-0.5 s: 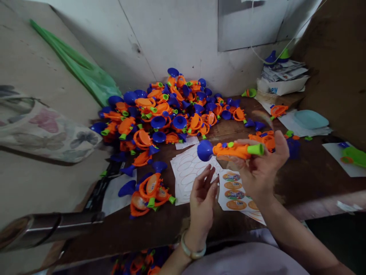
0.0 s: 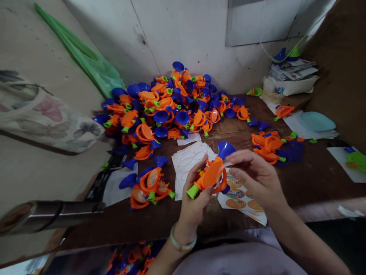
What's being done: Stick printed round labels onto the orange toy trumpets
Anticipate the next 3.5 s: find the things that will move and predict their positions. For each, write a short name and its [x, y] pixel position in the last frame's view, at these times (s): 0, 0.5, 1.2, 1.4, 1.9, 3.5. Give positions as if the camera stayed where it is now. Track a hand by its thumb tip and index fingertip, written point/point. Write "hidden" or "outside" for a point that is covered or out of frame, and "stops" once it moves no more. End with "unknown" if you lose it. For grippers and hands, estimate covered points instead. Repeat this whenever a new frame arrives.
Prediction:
oval cartoon sticker: [228, 163] [218, 181] [218, 179] [217, 180] [217, 186] hidden
left hand: [214, 187]/[202, 162] [218, 195]/[209, 165] [216, 186]/[210, 165] [215, 186]/[209, 167] [216, 190]/[208, 166] unknown
right hand: [226, 172]/[226, 166] [221, 172]/[223, 171] [220, 170]/[222, 171] [220, 169]/[221, 171] [220, 169]/[241, 140] outside/[148, 244]

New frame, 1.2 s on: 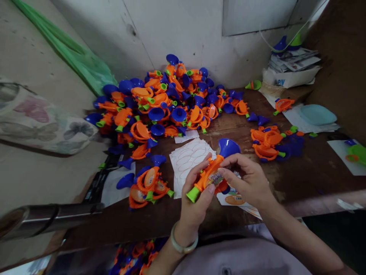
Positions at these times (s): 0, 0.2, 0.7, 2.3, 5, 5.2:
oval cartoon sticker: [216, 178] [215, 179] [214, 186] hidden hidden hidden
right hand: [217, 169]/[220, 170] [218, 168]/[219, 170] [217, 168]/[239, 137] outside/[148, 242] [207, 86]/[201, 97] [212, 79]/[205, 88]

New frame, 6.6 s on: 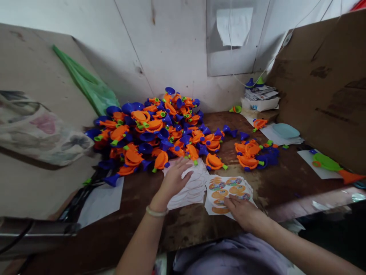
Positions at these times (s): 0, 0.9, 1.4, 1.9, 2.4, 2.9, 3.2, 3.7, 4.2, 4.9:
sheet of printed oval stickers: [229, 196] [212, 195] [214, 197] [206, 212] [204, 209] [202, 204] [200, 200] [185, 186] [184, 176] [184, 176]
orange toy trumpet: [213, 161] [213, 161] [213, 161] [213, 161] [213, 161] [213, 161] [213, 161] [212, 161] [200, 190] [196, 196]
orange oval sticker: hidden [207, 208] hidden hidden hidden [204, 207] [202, 208] [201, 192] [201, 177] [207, 195]
oval cartoon sticker: hidden [196, 209] [198, 208] [201, 208] [204, 207] [196, 179] [204, 197] [217, 141] [225, 148] [222, 158]
oval cartoon sticker: hidden [217, 207] hidden hidden hidden hidden hidden [181, 193] hidden hidden
orange oval sticker: hidden [228, 205] hidden hidden hidden hidden hidden [187, 198] hidden hidden
left hand: [191, 172]/[193, 169] [204, 201]/[200, 190] [200, 205]/[202, 206] [200, 201]/[203, 225] [196, 196]/[201, 216] [192, 192]/[195, 197] [190, 191]/[192, 196] [187, 170]/[186, 168] [196, 190]/[198, 185] [207, 210]/[196, 196]
right hand: [235, 210]/[222, 205] [229, 200]/[223, 187] [233, 190]/[226, 195] [209, 205]/[198, 203] [207, 224]/[199, 232] [209, 198]/[199, 181] [208, 220]/[195, 225] [213, 159]/[219, 141] [210, 189]/[231, 155] [202, 193]/[227, 162]

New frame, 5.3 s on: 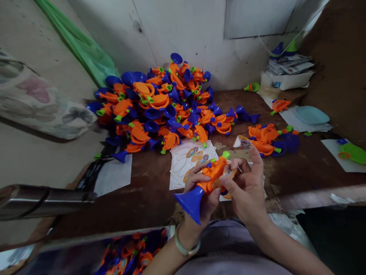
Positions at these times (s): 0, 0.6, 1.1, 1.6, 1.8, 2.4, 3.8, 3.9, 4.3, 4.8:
orange oval sticker: [227, 178] [228, 178] [220, 183] [217, 183] [217, 184] [214, 183] hidden hidden hidden hidden
oval cartoon sticker: [242, 142] [241, 143] [243, 145] [247, 140] [246, 141] [229, 141] [220, 179] [220, 179] [219, 180] [213, 182]
left hand: [218, 188]/[209, 181] [219, 187]/[210, 182] [213, 186]/[207, 183] [211, 190]/[206, 185] [211, 190]/[206, 185] [209, 187]/[200, 175] [214, 192]/[204, 175] [213, 191]/[204, 175] [210, 189]/[203, 175] [208, 192]/[200, 177]
right hand: [219, 176]/[246, 146] [220, 176]/[247, 146] [224, 175]/[251, 148] [224, 169]/[253, 144] [224, 170]/[253, 145] [223, 167]/[235, 141] [215, 181]/[227, 174] [215, 181]/[227, 174] [214, 182]/[227, 175] [218, 173]/[221, 174]

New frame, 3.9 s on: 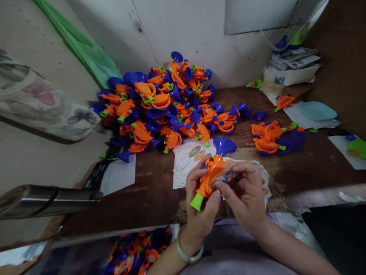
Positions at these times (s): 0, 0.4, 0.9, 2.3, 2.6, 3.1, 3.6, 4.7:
sheet of printed oval stickers: [194, 157] [194, 157] [194, 157] [198, 164] [196, 165] [196, 165] [199, 179] [193, 178]
orange toy trumpet: [212, 173] [210, 173] [209, 174] [154, 176] [147, 183] stops
oval cartoon sticker: [223, 178] [222, 179] [215, 181] hidden [149, 184] stops
oval cartoon sticker: hidden hidden hidden [193, 174] [193, 174] [193, 177] [202, 188] [201, 188]
orange oval sticker: hidden hidden hidden [199, 179] [199, 179] [200, 186] [210, 196] [210, 194]
left hand: [216, 190]/[207, 174] [213, 188]/[206, 174] [212, 191]/[203, 176] [164, 182]/[161, 169] [182, 186]/[179, 174] [189, 181]/[187, 168] [206, 189]/[202, 177] [194, 176]/[191, 164]
right hand: [218, 180]/[231, 172] [218, 181]/[230, 173] [222, 172]/[224, 173] [214, 161]/[216, 149] [208, 167]/[206, 151] [218, 158]/[221, 149] [213, 176]/[210, 174] [214, 175]/[203, 174]

